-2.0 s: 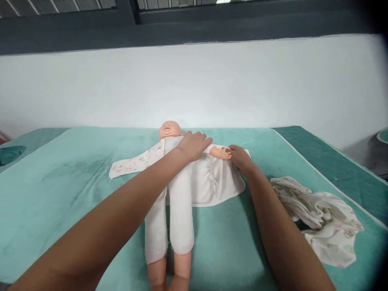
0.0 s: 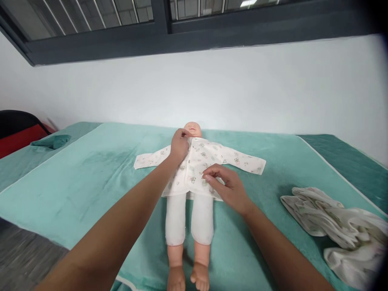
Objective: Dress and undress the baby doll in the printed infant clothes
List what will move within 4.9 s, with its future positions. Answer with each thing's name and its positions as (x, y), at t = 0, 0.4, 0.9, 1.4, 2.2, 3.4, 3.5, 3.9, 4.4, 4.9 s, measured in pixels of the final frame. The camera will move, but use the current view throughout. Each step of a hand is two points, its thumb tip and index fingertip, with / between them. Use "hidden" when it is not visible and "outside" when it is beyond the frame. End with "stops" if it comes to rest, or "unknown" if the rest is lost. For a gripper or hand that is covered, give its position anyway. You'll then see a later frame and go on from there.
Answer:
printed infant shirt: (197, 166) (194, 166) (196, 166) (199, 164) (194, 165) (187, 167) (189, 167) (189, 167) (189, 167) (192, 159)
left hand: (184, 138)/(189, 136) (182, 151)/(188, 145) (155, 171)/(158, 163) (147, 164)/(146, 153) (147, 165)/(153, 158) (162, 166)/(165, 166) (163, 167)/(166, 167) (162, 167)/(165, 166) (164, 168)/(169, 166) (170, 161)/(175, 155)
right hand: (205, 178)/(202, 180) (215, 166)/(216, 170) (234, 162)/(233, 160) (245, 161)/(246, 157) (207, 149)/(206, 144) (183, 194)/(190, 164) (192, 192)/(192, 171) (207, 189)/(200, 179) (216, 157)/(213, 159) (220, 150)/(209, 147)

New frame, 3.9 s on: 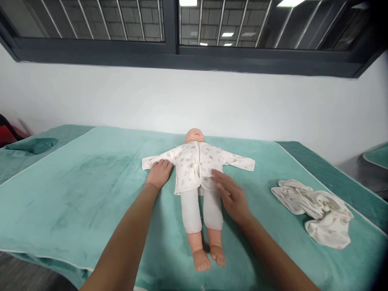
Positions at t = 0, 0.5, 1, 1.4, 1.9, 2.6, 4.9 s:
baby doll: (199, 179) (199, 179) (199, 170) (202, 162) (204, 164) (206, 160) (206, 160)
printed infant shirt: (199, 166) (199, 166) (201, 158) (201, 152) (202, 154) (201, 156) (237, 194)
printed infant pants: (316, 209) (316, 209) (316, 209) (316, 209) (316, 209) (316, 209) (193, 200)
left hand: (169, 168)/(171, 168) (172, 169)/(175, 167) (176, 162)/(180, 158) (174, 160)/(180, 155) (174, 171)/(178, 166) (181, 177)/(181, 177) (178, 151)/(170, 123)
right hand: (219, 181)/(212, 175) (219, 157)/(216, 159) (223, 151)/(213, 149) (221, 143)/(212, 141) (222, 158)/(220, 154) (228, 179)/(229, 169) (195, 160)/(204, 153)

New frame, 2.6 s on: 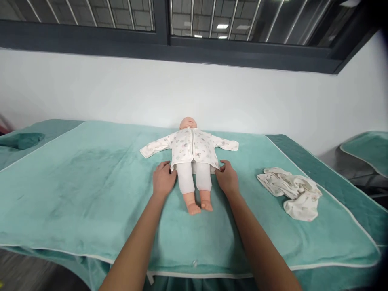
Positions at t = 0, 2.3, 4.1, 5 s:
printed infant pants: (293, 190) (180, 178) (193, 210) (192, 211)
left hand: (174, 168)/(175, 169) (165, 133)/(157, 108) (191, 173)/(197, 163) (178, 148)/(184, 159)
right hand: (218, 169)/(220, 160) (182, 144)/(190, 137) (210, 136)/(190, 145) (197, 163)/(184, 162)

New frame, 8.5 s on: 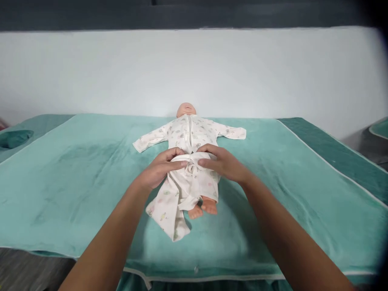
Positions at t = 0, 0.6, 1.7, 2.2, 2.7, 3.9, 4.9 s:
printed infant pants: (186, 188) (182, 177) (184, 180) (185, 182) (184, 184) (184, 186) (185, 180)
left hand: (190, 161)/(186, 161) (180, 152)/(188, 152) (180, 152)/(186, 150) (183, 158)/(185, 151) (182, 160)/(182, 152) (184, 163)/(183, 152) (180, 155)/(181, 151)
right hand: (196, 163)/(197, 159) (199, 144)/(196, 151) (195, 145)/(192, 150) (190, 148)/(190, 154) (184, 167)/(183, 161) (182, 164)/(186, 159) (189, 151)/(191, 151)

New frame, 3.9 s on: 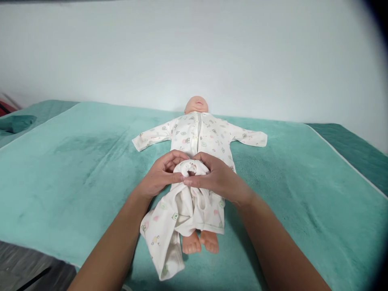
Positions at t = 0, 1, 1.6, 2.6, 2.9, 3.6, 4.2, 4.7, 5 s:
printed infant pants: (184, 210) (186, 204) (193, 205) (192, 210) (190, 205) (196, 200) (195, 205) (196, 197) (193, 199)
left hand: (187, 177)/(187, 161) (183, 168)/(185, 160) (191, 172)/(191, 174) (181, 171)/(192, 175) (182, 172)/(191, 176) (192, 205)/(198, 188) (184, 177)/(194, 177) (185, 184)/(192, 180) (181, 174)/(192, 174)
right hand: (184, 180)/(191, 171) (196, 164)/(198, 163) (199, 161)/(197, 162) (200, 208)/(190, 192) (197, 186)/(187, 171) (198, 170)/(198, 166) (195, 193)/(189, 186) (196, 181)/(189, 172) (201, 198)/(191, 187)

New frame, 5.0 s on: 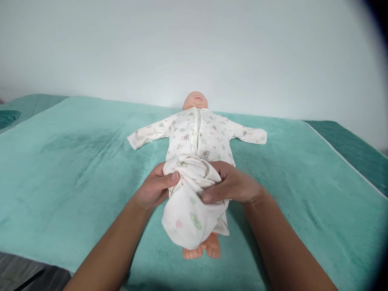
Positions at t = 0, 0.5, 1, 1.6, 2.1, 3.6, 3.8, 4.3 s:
printed infant pants: (193, 200) (199, 216) (207, 249) (196, 245) (193, 226) (195, 204) stops
left hand: (181, 174)/(193, 173) (200, 216)/(200, 210) (196, 276)/(192, 231) (172, 259)/(178, 247) (163, 220)/(169, 224) (171, 171)/(181, 159) (179, 165)/(187, 160) (139, 156)/(135, 157)
right hand: (203, 201)/(192, 189) (195, 200)/(188, 192) (193, 216)/(196, 203) (195, 212)/(206, 217) (191, 210)/(191, 207) (204, 165)/(206, 161) (205, 159)/(202, 163) (271, 157)/(275, 162)

